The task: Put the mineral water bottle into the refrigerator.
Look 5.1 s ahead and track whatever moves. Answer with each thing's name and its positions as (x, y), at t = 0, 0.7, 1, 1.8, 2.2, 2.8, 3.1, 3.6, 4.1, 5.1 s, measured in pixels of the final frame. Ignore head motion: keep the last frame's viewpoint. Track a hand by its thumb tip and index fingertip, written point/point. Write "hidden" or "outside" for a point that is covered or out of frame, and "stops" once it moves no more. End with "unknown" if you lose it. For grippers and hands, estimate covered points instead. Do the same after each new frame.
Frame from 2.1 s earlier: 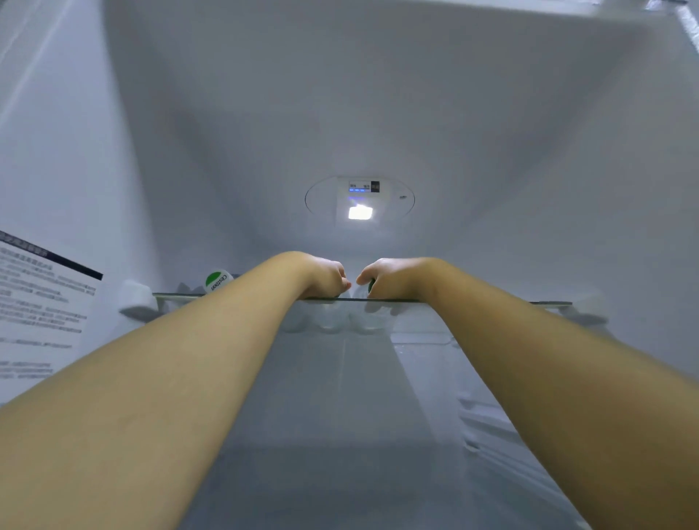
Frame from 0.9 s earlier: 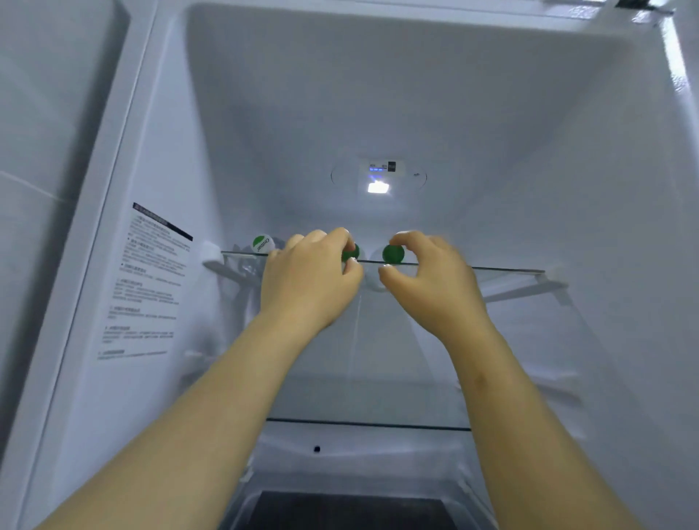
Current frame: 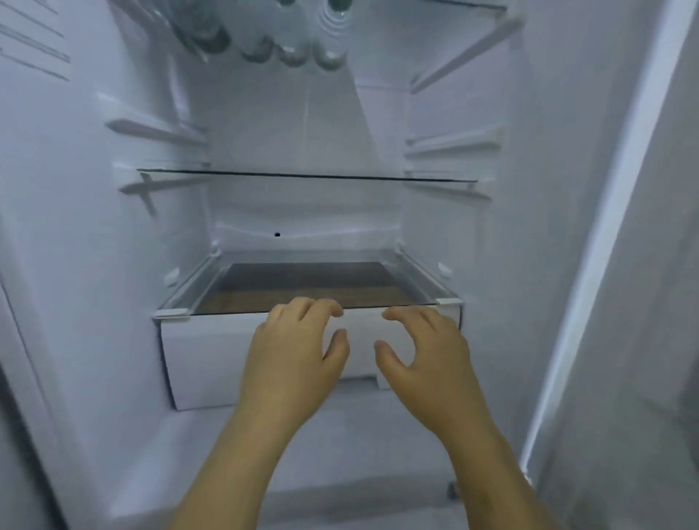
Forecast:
left hand: (342, 320)/(340, 303) outside unknown
right hand: (373, 339)/(375, 307) outside unknown

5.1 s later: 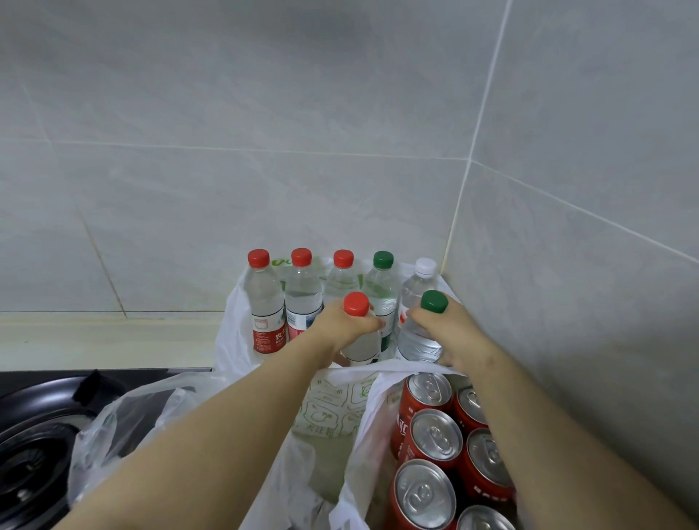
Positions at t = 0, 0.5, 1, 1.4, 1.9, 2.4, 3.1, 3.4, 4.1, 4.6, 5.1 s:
red-capped water bottle with red label: (360, 337) (346, 337) (296, 308) outside hidden hidden hidden hidden hidden hidden hidden
green-capped water bottle with green label: (422, 334) (416, 336) (386, 318) (145, 438) hidden hidden hidden hidden hidden hidden hidden
left hand: (384, 321)/(375, 317) (365, 316)/(357, 313) (314, 266)/(306, 254) (81, 322)/(46, 283) unknown
right hand: (409, 314)/(408, 309) (401, 326)/(408, 323) (383, 273)/(393, 260) (253, 318)/(255, 298) unknown

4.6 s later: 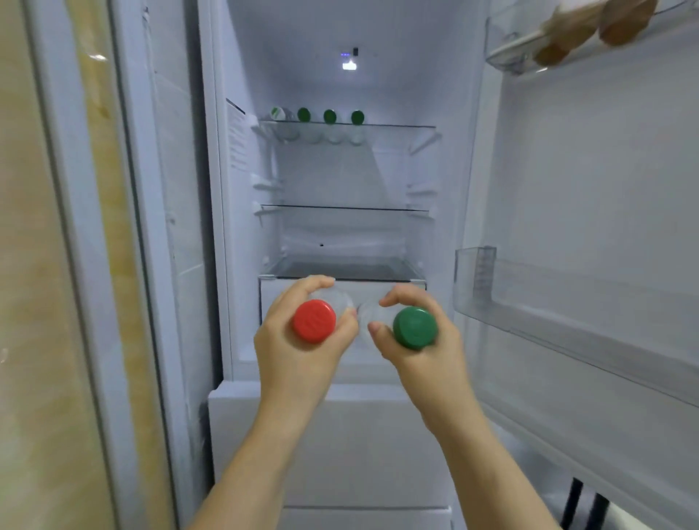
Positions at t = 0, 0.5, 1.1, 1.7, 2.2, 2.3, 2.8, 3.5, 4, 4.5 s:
red-capped water bottle with red label: (329, 309) (322, 186) (317, 119) (354, 105) (377, 105) (380, 105) (387, 112) (383, 117) (385, 122) (387, 123)
green-capped water bottle with green label: (388, 325) (373, 197) (363, 135) (394, 106) (404, 107) (406, 108) (413, 110) (407, 116) (410, 122) (410, 123)
left hand: (359, 308)/(341, 283) (347, 187)/(336, 164) (320, 121)/(308, 101) (353, 97)/(344, 82) (383, 99)/(372, 89) (385, 102)/(373, 89) (391, 117)/(385, 99) (374, 107)/(379, 107) (378, 115)/(383, 114) (386, 121)/(385, 116)
right hand: (368, 330)/(376, 309) (363, 200)/(374, 184) (347, 136)/(355, 122) (378, 100)/(388, 88) (391, 95)/(397, 87) (393, 98)/(399, 90) (396, 107)/(405, 97) (406, 108)/(406, 103) (412, 119)/(407, 113) (410, 122)/(406, 120)

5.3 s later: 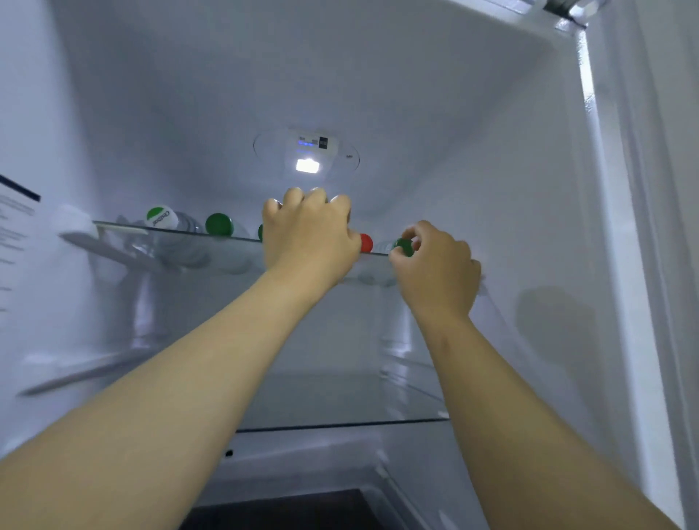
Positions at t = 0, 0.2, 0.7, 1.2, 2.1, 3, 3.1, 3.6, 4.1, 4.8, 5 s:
left hand: (340, 217)/(338, 212) (332, 294)/(330, 283) outside outside unknown
right hand: (405, 242)/(405, 232) (377, 300)/(381, 279) outside outside unknown

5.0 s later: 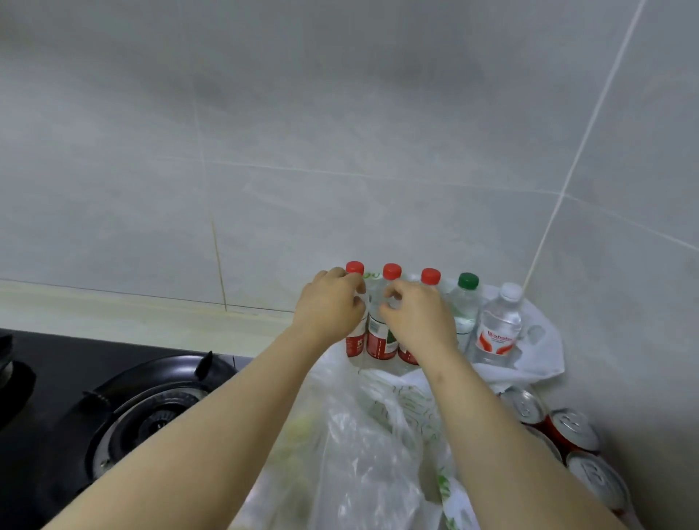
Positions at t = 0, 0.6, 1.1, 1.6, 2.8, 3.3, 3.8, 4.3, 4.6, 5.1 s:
red-capped water bottle with red label: (355, 317) (355, 317) (353, 317) (346, 322) (307, 306) outside hidden hidden hidden hidden
red-capped water bottle with red label: (383, 317) (383, 317) (384, 320) (384, 323) (388, 309) (24, 476) hidden hidden hidden hidden
left hand: (353, 293)/(360, 283) (356, 284)/(361, 252) (362, 296)/(364, 276) (365, 307)/(363, 296) (319, 286)/(313, 260) outside unknown
right hand: (386, 298)/(384, 288) (388, 280)/(389, 258) (390, 288)/(396, 287) (379, 305)/(380, 297) (383, 286)/(393, 265) (141, 370)/(135, 342) unknown

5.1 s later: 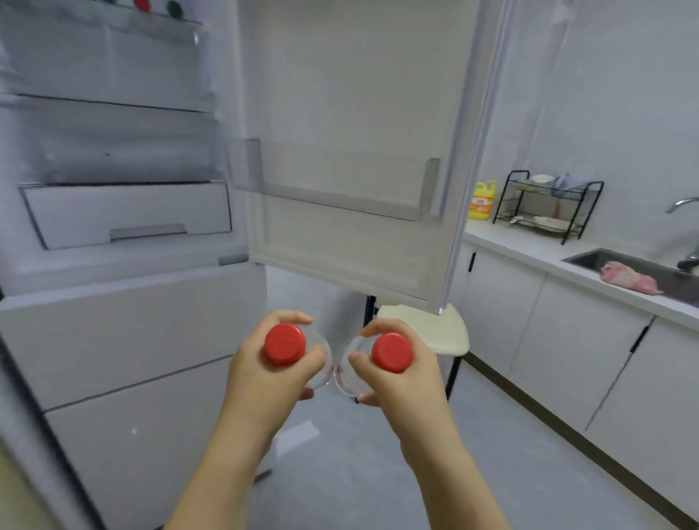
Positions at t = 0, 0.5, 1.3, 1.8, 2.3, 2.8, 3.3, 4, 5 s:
red-capped water bottle with red label: (308, 357) (119, 246) (41, 72) (10, 7) outside outside outside outside outside
red-capped water bottle with red label: (362, 366) (170, 238) (109, 73) (74, 14) outside outside outside outside outside
left hand: (327, 349)/(317, 326) (138, 238)/(117, 218) (69, 84)/(26, 49) (37, 23)/outside outside outside outside outside outside
right hand: (349, 363)/(356, 333) (164, 241)/(170, 219) (115, 90)/(124, 75) (83, 25)/(92, 12) outside outside outside outside outside

